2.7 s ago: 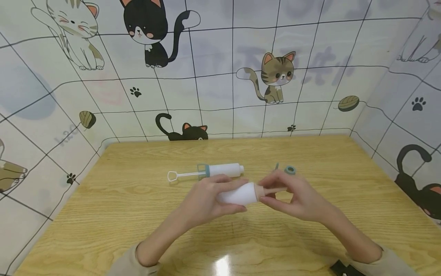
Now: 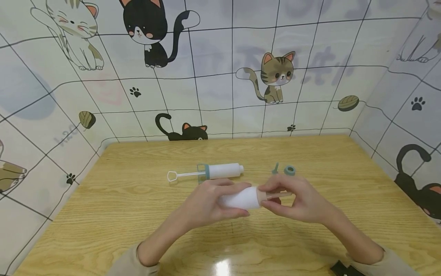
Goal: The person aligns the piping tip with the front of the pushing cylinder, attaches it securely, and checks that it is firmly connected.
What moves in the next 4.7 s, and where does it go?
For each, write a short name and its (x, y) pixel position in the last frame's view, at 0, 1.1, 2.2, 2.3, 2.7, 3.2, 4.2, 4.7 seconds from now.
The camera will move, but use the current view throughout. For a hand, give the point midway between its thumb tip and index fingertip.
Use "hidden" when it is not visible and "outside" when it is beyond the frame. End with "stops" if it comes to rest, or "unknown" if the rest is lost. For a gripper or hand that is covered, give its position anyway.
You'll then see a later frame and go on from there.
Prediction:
left hand: (251, 202) (253, 196) (239, 197) (238, 198) (236, 202) stops
right hand: (266, 199) (271, 195) (270, 194) (269, 196) (266, 202) (270, 208) stops

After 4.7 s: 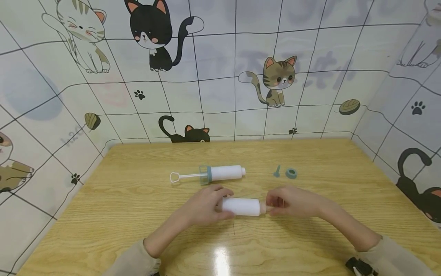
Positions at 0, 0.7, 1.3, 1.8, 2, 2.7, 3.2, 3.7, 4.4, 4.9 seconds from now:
left hand: (236, 206) (238, 194) (238, 183) (242, 178) (245, 176) (254, 170) (263, 168) (271, 167) (279, 166) (281, 165)
right hand: (272, 212) (275, 199) (287, 180) (296, 172) (297, 171) (295, 170) (294, 171) (294, 178) (296, 180) (299, 181)

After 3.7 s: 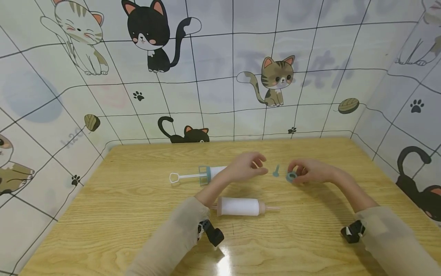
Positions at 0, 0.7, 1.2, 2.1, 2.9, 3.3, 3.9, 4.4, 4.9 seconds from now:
slender teal piping tip: (276, 172) (276, 172) (276, 172) (278, 173) (275, 166) (275, 166) (271, 162) (265, 163) (263, 167)
teal screw collar ring: (291, 176) (292, 180) (293, 180) (295, 181) (294, 174) (293, 172) (290, 170) (285, 168) (281, 167)
left hand: (270, 167) (278, 165) (280, 165) (286, 170) (284, 167) (281, 169) (275, 165) (269, 165) (266, 169)
right hand: (293, 177) (295, 180) (298, 181) (300, 181) (299, 174) (298, 172) (295, 172) (290, 171) (286, 170)

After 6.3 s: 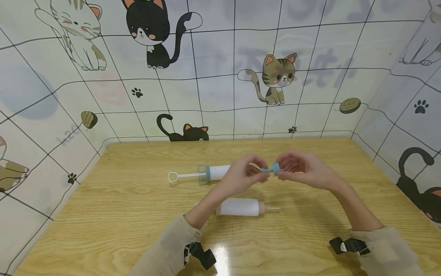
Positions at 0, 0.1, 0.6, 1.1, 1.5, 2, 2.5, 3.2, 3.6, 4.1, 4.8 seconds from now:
slender teal piping tip: (269, 170) (269, 170) (277, 169) stops

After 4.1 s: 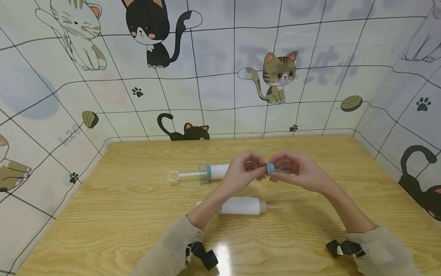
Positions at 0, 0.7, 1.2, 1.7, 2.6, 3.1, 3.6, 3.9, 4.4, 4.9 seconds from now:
white piping syringe with teal fittings: (218, 172) (218, 172) (218, 172) (218, 172) (218, 172) (220, 172) (220, 172) (219, 172) (217, 170) (217, 163)
left hand: (269, 168) (269, 166) (260, 164) (250, 164) (231, 163) (227, 167) (224, 172) (223, 174) (222, 171) (222, 165)

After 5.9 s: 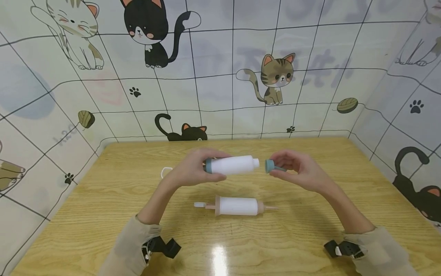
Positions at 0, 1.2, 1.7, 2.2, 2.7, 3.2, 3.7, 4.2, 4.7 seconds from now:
white piping syringe with teal fittings: (225, 166) (232, 172) stops
left hand: (231, 169) (236, 174) stops

